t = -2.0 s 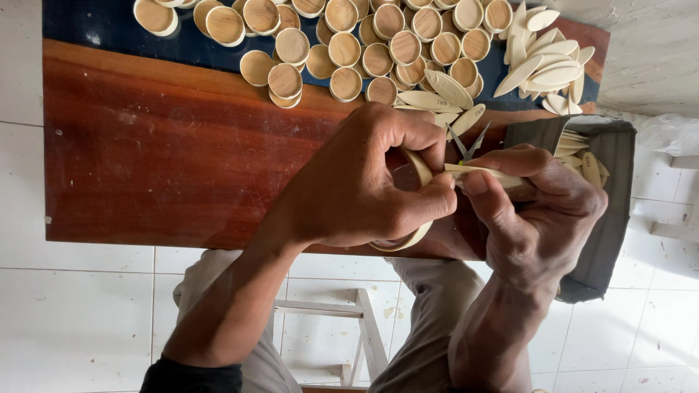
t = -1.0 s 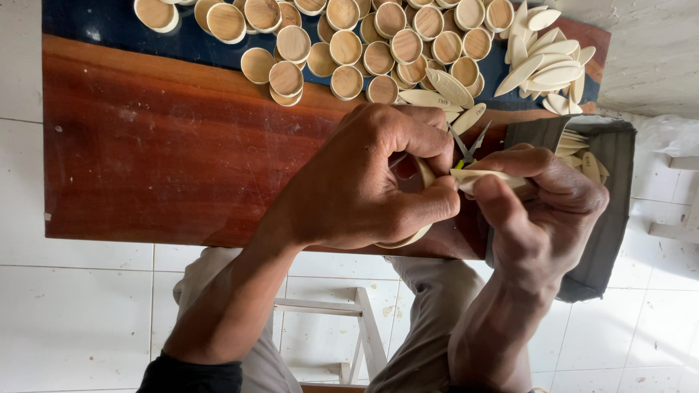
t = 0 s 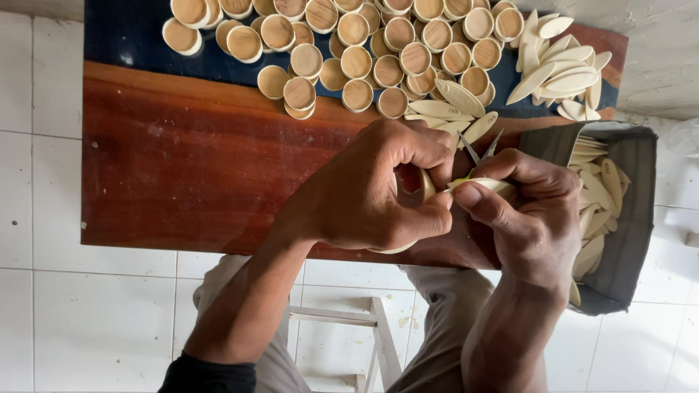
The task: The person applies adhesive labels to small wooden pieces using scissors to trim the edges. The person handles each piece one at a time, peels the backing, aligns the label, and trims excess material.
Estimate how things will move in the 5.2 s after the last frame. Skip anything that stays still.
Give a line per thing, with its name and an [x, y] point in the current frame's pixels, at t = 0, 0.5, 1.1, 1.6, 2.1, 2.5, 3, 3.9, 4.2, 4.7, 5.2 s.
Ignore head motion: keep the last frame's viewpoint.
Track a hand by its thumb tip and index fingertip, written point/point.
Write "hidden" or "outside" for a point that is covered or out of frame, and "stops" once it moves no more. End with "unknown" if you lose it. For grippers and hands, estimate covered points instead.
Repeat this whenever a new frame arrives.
roll of beige adhesive tape: [406, 207] [415, 198] [428, 193] [424, 191] [415, 207] [422, 206] [436, 194] [440, 204] [438, 201] [429, 199] [426, 198]
small surfboard-shaped wooden piece: [486, 189] [489, 185] [493, 187] [495, 188] [498, 190] [503, 187] [501, 199] [491, 199] [480, 181] [473, 177] [475, 174]
left hand: [441, 208]/[419, 207] [439, 192]/[412, 199] [444, 195]/[417, 189] [442, 197]/[432, 202] [460, 200]/[434, 210] [463, 196]/[455, 209] [463, 201]/[432, 212] [457, 199]/[424, 211] [460, 192]/[425, 203] [450, 179]/[415, 186] [451, 185]/[420, 193]
right hand: [460, 187]/[471, 194] [464, 178]/[477, 190] [466, 179]/[476, 195] [472, 180]/[483, 194] [474, 185]/[483, 189] [478, 181]/[490, 182] [478, 193]/[467, 176] [478, 193]/[476, 196] [476, 188]/[477, 184] [473, 185]/[473, 178] [480, 180]/[471, 170]

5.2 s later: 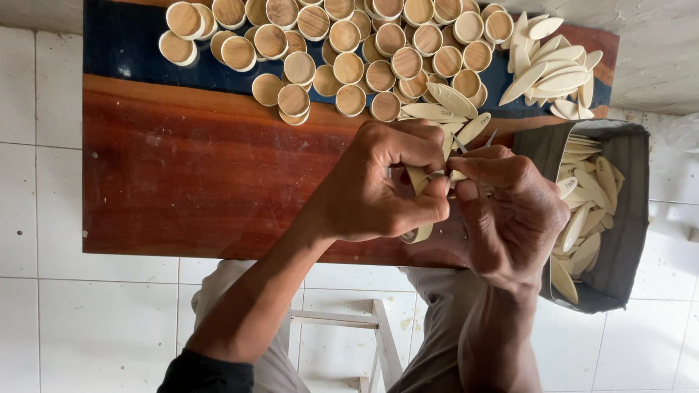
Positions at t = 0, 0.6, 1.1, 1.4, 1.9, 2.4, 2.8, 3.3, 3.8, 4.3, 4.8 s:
roll of beige adhesive tape: [413, 201] [407, 178] [395, 196] [399, 200] [399, 205] [396, 207] [394, 207] [393, 208] [394, 208] [397, 198] [422, 196]
small surfboard-shaped wooden piece: [461, 176] [488, 164] [535, 174] [523, 173] [512, 171] [509, 169] [497, 171] [495, 169] [516, 144] [513, 155] [515, 137]
left hand: [437, 187]/[406, 196] [427, 145]/[427, 169] [363, 157]/[421, 136] [369, 163]/[425, 132] [381, 180]/[421, 183] [381, 183]/[420, 184] [374, 184]/[419, 187] [370, 188]/[419, 190] [365, 189]/[416, 188] [459, 191]/[399, 200] [469, 174]/[443, 195]
right hand: [466, 182]/[458, 172] [508, 154]/[507, 145] [571, 156]/[538, 147] [612, 161]/[521, 162] [572, 138]/[504, 145] [565, 141]/[504, 148] [564, 134]/[492, 142] [541, 143]/[502, 152] [560, 134]/[511, 130] [553, 129]/[536, 118] [562, 132]/[533, 102]

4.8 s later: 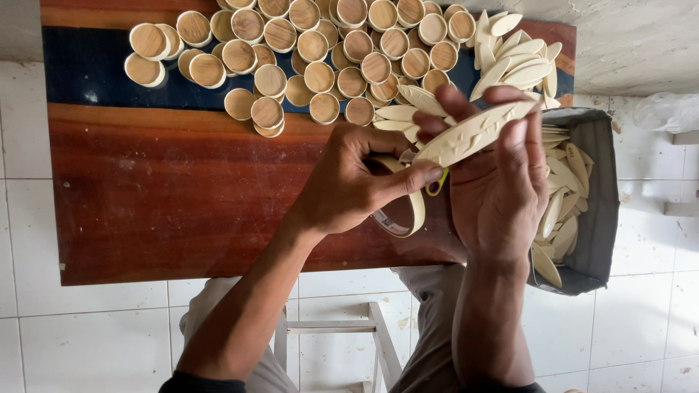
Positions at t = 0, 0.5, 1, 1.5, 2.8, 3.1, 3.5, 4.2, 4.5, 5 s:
roll of beige adhesive tape: [394, 198] [385, 189] [393, 175] [391, 171] [363, 158] [350, 139] [334, 120] [376, 134] [387, 147] [415, 124]
small surfboard-shaped wooden piece: [475, 133] [481, 134] [484, 136] [474, 139] [436, 117] [440, 122] [439, 116] [425, 121] [418, 123] [406, 128]
left hand: [436, 172]/[414, 195] [416, 164]/[423, 168] [423, 156]/[409, 165] [415, 158]/[395, 166] [390, 134]/[379, 144] [387, 137]/[376, 117] [366, 128]/[361, 91] [380, 151]/[406, 106] [392, 160]/[414, 92] [408, 160]/[408, 63]
right hand: [518, 126]/[489, 98] [485, 138]/[471, 132] [452, 156]/[455, 139] [434, 151]/[440, 149] [487, 108]/[437, 106] [467, 123]/[447, 100] [463, 117]/[452, 96] [457, 126]/[422, 94] [414, 147]/[415, 173] [415, 137]/[421, 162]

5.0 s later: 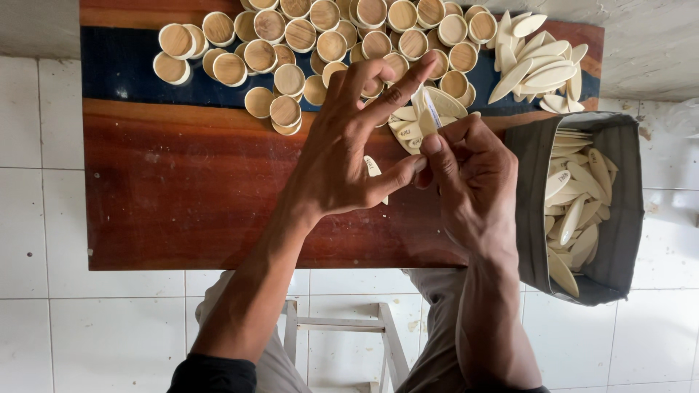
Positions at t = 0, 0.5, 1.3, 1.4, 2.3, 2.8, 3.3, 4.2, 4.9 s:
roll of beige adhesive tape: [430, 122] [429, 122] [447, 109] [448, 114] [438, 134] [476, 124] [467, 110] [462, 141] [539, 157]
small surfboard-shaped wooden piece: [376, 177] [376, 177] [376, 177] [376, 177] [376, 177] [377, 180] [377, 181] [418, 139] [511, 180]
left hand: [422, 159]/[426, 62] [410, 119]/[411, 107] [425, 132]/[428, 120] [429, 132]/[430, 119] [419, 124]/[419, 117] [397, 186]/[380, 149] [382, 192]/[377, 179] [410, 139]/[406, 132] [452, 194]/[443, 174]
right hand: [430, 136]/[436, 161] [417, 149]/[430, 172] [443, 141]/[430, 174] [446, 140]/[432, 173] [430, 139]/[431, 140] [500, 100]/[499, 98] [480, 83]/[482, 87] [448, 148]/[473, 128] [536, 174]/[600, 166]

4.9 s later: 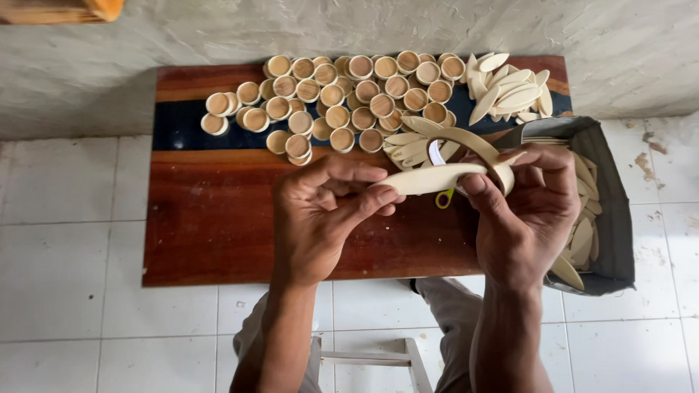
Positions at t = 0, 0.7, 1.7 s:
roll of beige adhesive tape: [467, 164] [485, 169] [510, 162]
small surfboard-shaped wooden piece: [430, 179] [445, 188] [459, 189]
right hand: [467, 177]/[516, 167] [507, 197]/[544, 177] [514, 192]/[573, 182]

